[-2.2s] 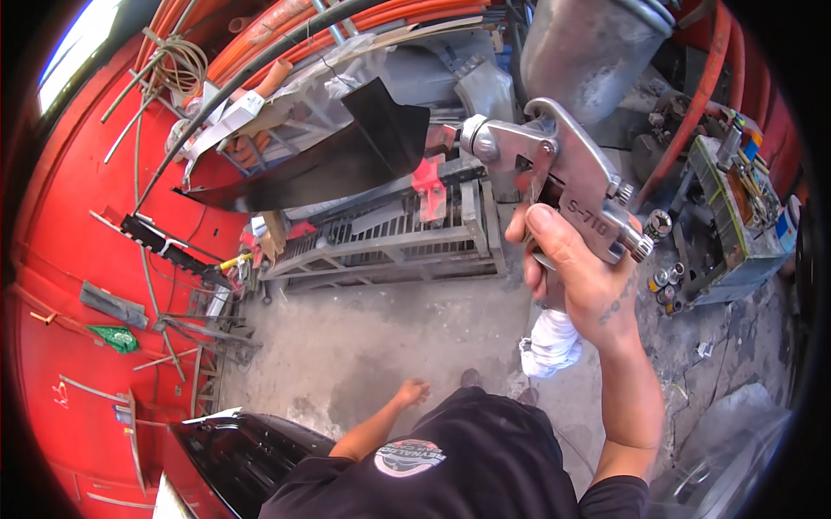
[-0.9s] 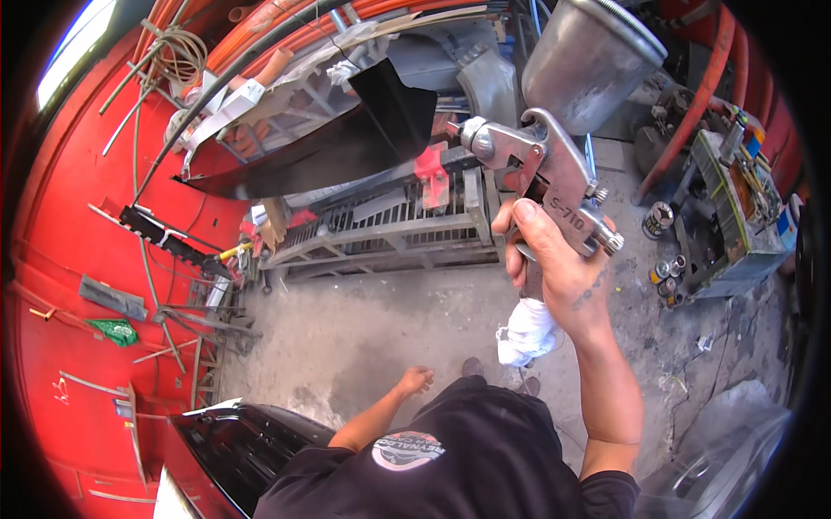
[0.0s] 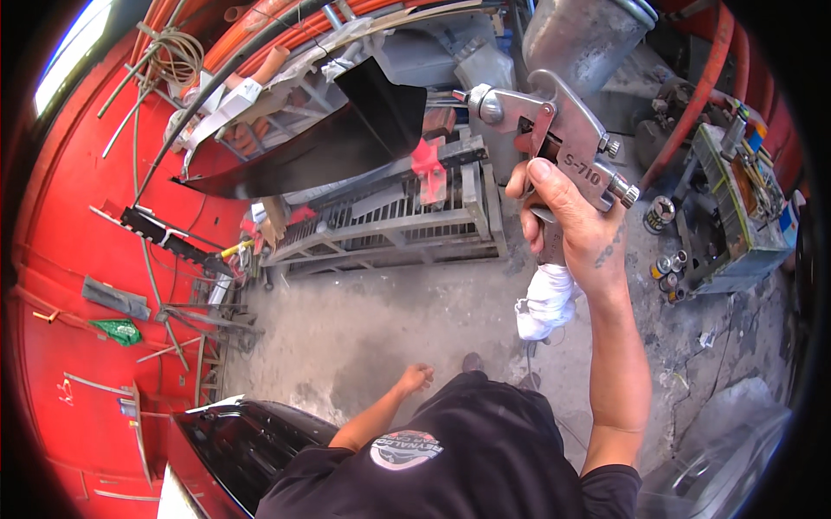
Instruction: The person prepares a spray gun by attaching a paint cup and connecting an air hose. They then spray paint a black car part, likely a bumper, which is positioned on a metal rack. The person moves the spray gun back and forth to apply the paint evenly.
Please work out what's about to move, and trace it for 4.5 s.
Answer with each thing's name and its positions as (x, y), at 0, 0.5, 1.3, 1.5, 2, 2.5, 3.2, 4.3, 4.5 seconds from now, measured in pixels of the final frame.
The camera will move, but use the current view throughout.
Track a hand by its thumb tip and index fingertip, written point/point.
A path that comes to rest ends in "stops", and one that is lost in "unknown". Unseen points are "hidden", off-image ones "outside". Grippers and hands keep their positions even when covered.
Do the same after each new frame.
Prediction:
metal spray gun with paint cup: (566, 127) (548, 221) (387, 226) (395, 213) (452, 279) (378, 273) (242, 232) (194, 153) (194, 145)
dark air hose: hidden hidden hidden hidden hidden (355, 427) (247, 311) (208, 318) (224, 335)
left hand: (431, 369)/(431, 370) (425, 367)/(425, 368) (385, 309)/(386, 311) (390, 316)/(393, 318) (363, 330)/(365, 331) (366, 316)/(371, 316) (334, 288)/(335, 291) (339, 300)/(341, 304) (338, 295)/(341, 299)
right hand: (533, 164)/(520, 173) (527, 239)/(528, 248) (362, 238)/(376, 227) (364, 228)/(375, 220) (428, 277)/(426, 283) (360, 280)/(368, 285) (246, 235)/(265, 240) (191, 172)/(211, 177) (198, 164)/(219, 173)

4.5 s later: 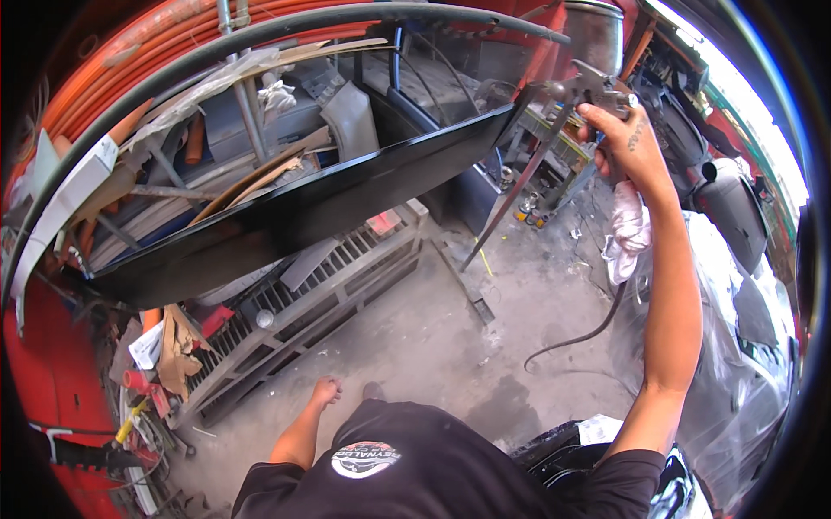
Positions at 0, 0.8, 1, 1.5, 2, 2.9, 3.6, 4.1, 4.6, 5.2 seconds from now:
metal spray gun with paint cup: (592, 91) (402, 147) (222, 193) hidden hidden hidden hidden (62, 381) hidden (98, 394)
dark air hose: (591, 333) (541, 403) (470, 461) (319, 510) outside outside hidden (97, 500) (84, 467) (108, 467)
left hand: (339, 380)/(340, 383) (329, 419)/(330, 420) (332, 420)/(333, 420) (326, 445)/(328, 447) (298, 423)/(299, 421) (261, 418)/(263, 418) (237, 437)/(242, 435) (198, 416)/(202, 413) (188, 416)/(191, 417) (187, 415)/(189, 416)
right hand: (585, 108)/(587, 126) (405, 203)/(428, 200) (234, 256)/(275, 255) unknown

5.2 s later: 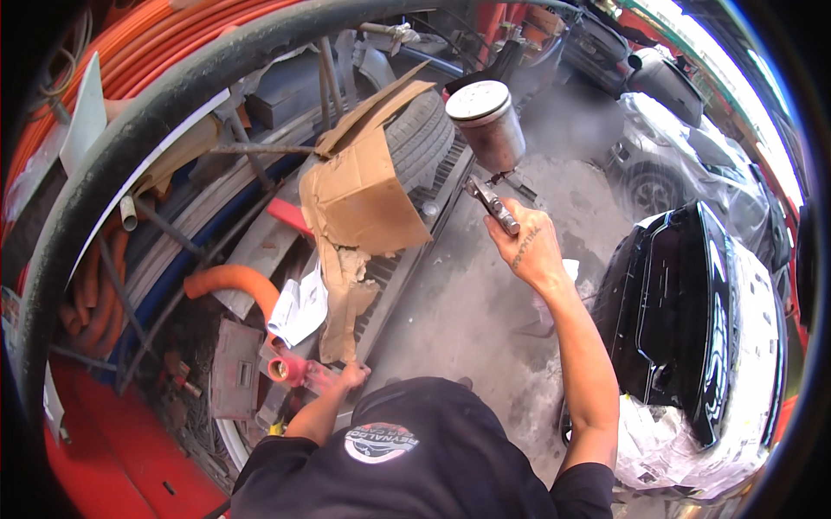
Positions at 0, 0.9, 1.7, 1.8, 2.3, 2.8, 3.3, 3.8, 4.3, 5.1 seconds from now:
metal spray gun with paint cup: (491, 201) (526, 207) (624, 160) (587, 169) (509, 223) (503, 222) (485, 229) (432, 191) (426, 160) (426, 171)
dark air hose: (518, 337) (486, 347) (557, 301) (536, 309) (485, 339) (540, 289) (429, 301) (393, 295) (398, 301) (382, 292)
left hand: (368, 370)/(367, 372) (351, 372)/(351, 375) (361, 367)/(363, 371) (361, 370)/(363, 374) (359, 384)/(359, 386) (389, 402)/(390, 402) (412, 411)/(413, 408) (405, 408)/(406, 404) (405, 404)/(405, 402) (401, 394)/(404, 389)
right hand: (494, 217)/(498, 208) (511, 212)/(502, 219) (607, 164)/(592, 157) (569, 176)/(555, 179) (493, 225)/(489, 232) (485, 234)/(487, 232) (462, 239)/(466, 236) (422, 200)/(433, 197) (420, 180)/(432, 172) (412, 188)/(430, 197)

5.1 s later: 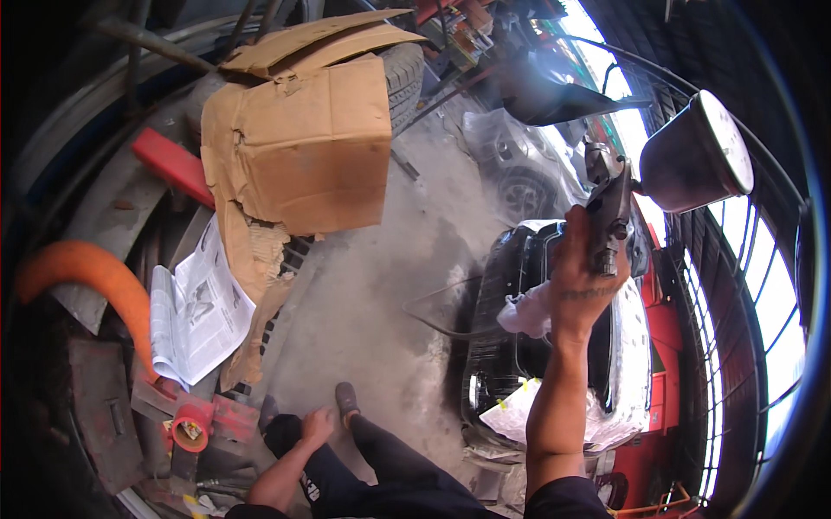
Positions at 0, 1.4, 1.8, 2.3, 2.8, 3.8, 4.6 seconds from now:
metal spray gun with paint cup: (610, 205) (491, 130) (523, 14) (508, 8) (505, 33) (487, 56) (601, 11)
dark air hose: (457, 335) hidden (384, 342) (371, 339) (362, 340) (342, 358) (369, 307)
left hand: (332, 414)/(332, 407) (510, 175)/(482, 163) (536, 44)/(517, 65) (530, 23)/(517, 49) (522, 49)/(507, 76) (505, 71)/(482, 108) (610, 35)/(579, 44)
right hand: (578, 211)/(576, 225) (428, 298)/(420, 257) (398, 374)/(392, 355) (413, 376)/(406, 367) (412, 374)/(404, 366) (404, 385)/(398, 376) (437, 354)/(427, 341)

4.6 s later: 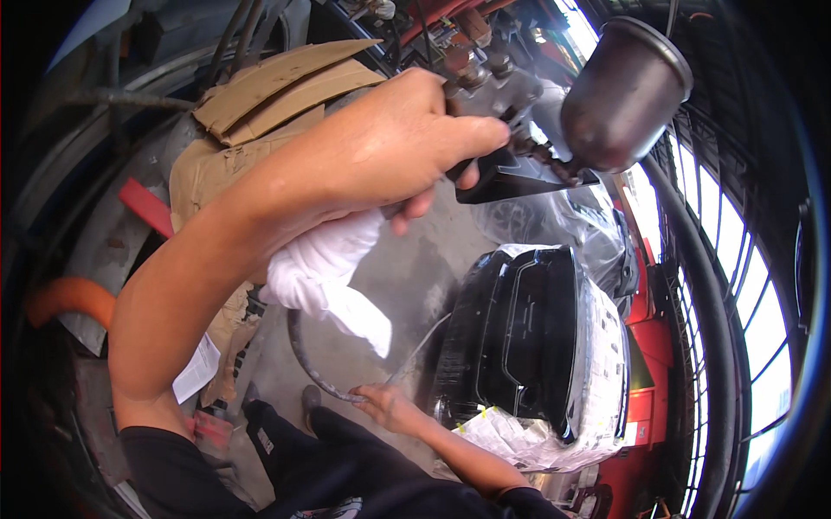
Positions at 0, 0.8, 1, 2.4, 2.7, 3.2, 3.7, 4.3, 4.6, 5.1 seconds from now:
metal spray gun with paint cup: (500, 100) (371, 169) (367, 177) (379, 156) (360, 176) (364, 170) (413, 139) (390, 146) (396, 147) (413, 134)
dark air hose: (305, 363) (297, 391) (298, 392) (330, 312) (328, 306) (336, 291) (342, 314) (331, 333) (331, 333) (337, 329)
left hand: (498, 147)/(464, 155) (381, 193)/(373, 210) (373, 197)/(361, 216) (387, 173)/(384, 193) (370, 195)/(369, 206) (379, 183)/(379, 191) (422, 151)/(420, 173) (401, 162)/(391, 185) (405, 163)/(394, 184) (419, 151)/(411, 172)
right hand: (359, 406)/(353, 393) (358, 427)/(352, 417) (359, 429)/(353, 420) (397, 318)/(399, 292) (422, 197)/(454, 171) (411, 208)/(436, 180) (342, 334)/(317, 313) (339, 362)/(321, 349) stops

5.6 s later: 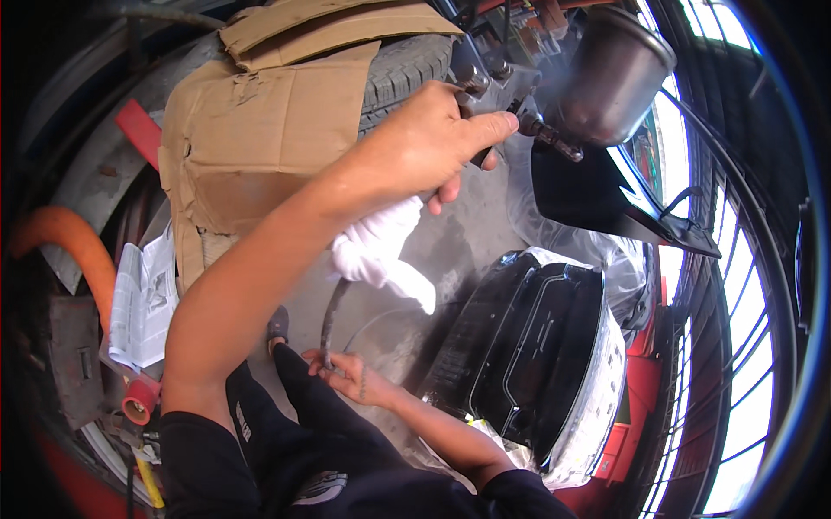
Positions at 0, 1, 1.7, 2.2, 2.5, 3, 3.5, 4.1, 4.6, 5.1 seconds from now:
metal spray gun with paint cup: (500, 91) (412, 201) (421, 191) (391, 288) (416, 313) (461, 305) (468, 273) (494, 225) (541, 194) (568, 167)
dark air hose: (327, 333) (279, 395) (307, 379) (385, 369) (427, 361) (486, 346) (496, 323) (528, 285) (560, 258) hidden
left hand: (519, 127)/(494, 138) (436, 266)/(416, 251) (433, 231)/(408, 261) (393, 323)/(380, 282) (410, 353)/(403, 304) (457, 353)/(450, 308) (385, 350)/(366, 330) (375, 300)/(367, 285) (401, 250)/(388, 249) (426, 211)/(423, 206)
right hand: (328, 376)/(307, 354) (299, 431)/(281, 414) (313, 422)/(297, 404) (342, 370)/(382, 321) (373, 352)/(390, 321) (445, 331)/(452, 304) (463, 292)/(465, 270) (489, 234)/(496, 219) (541, 200)/(541, 187) (566, 173)/(569, 161)

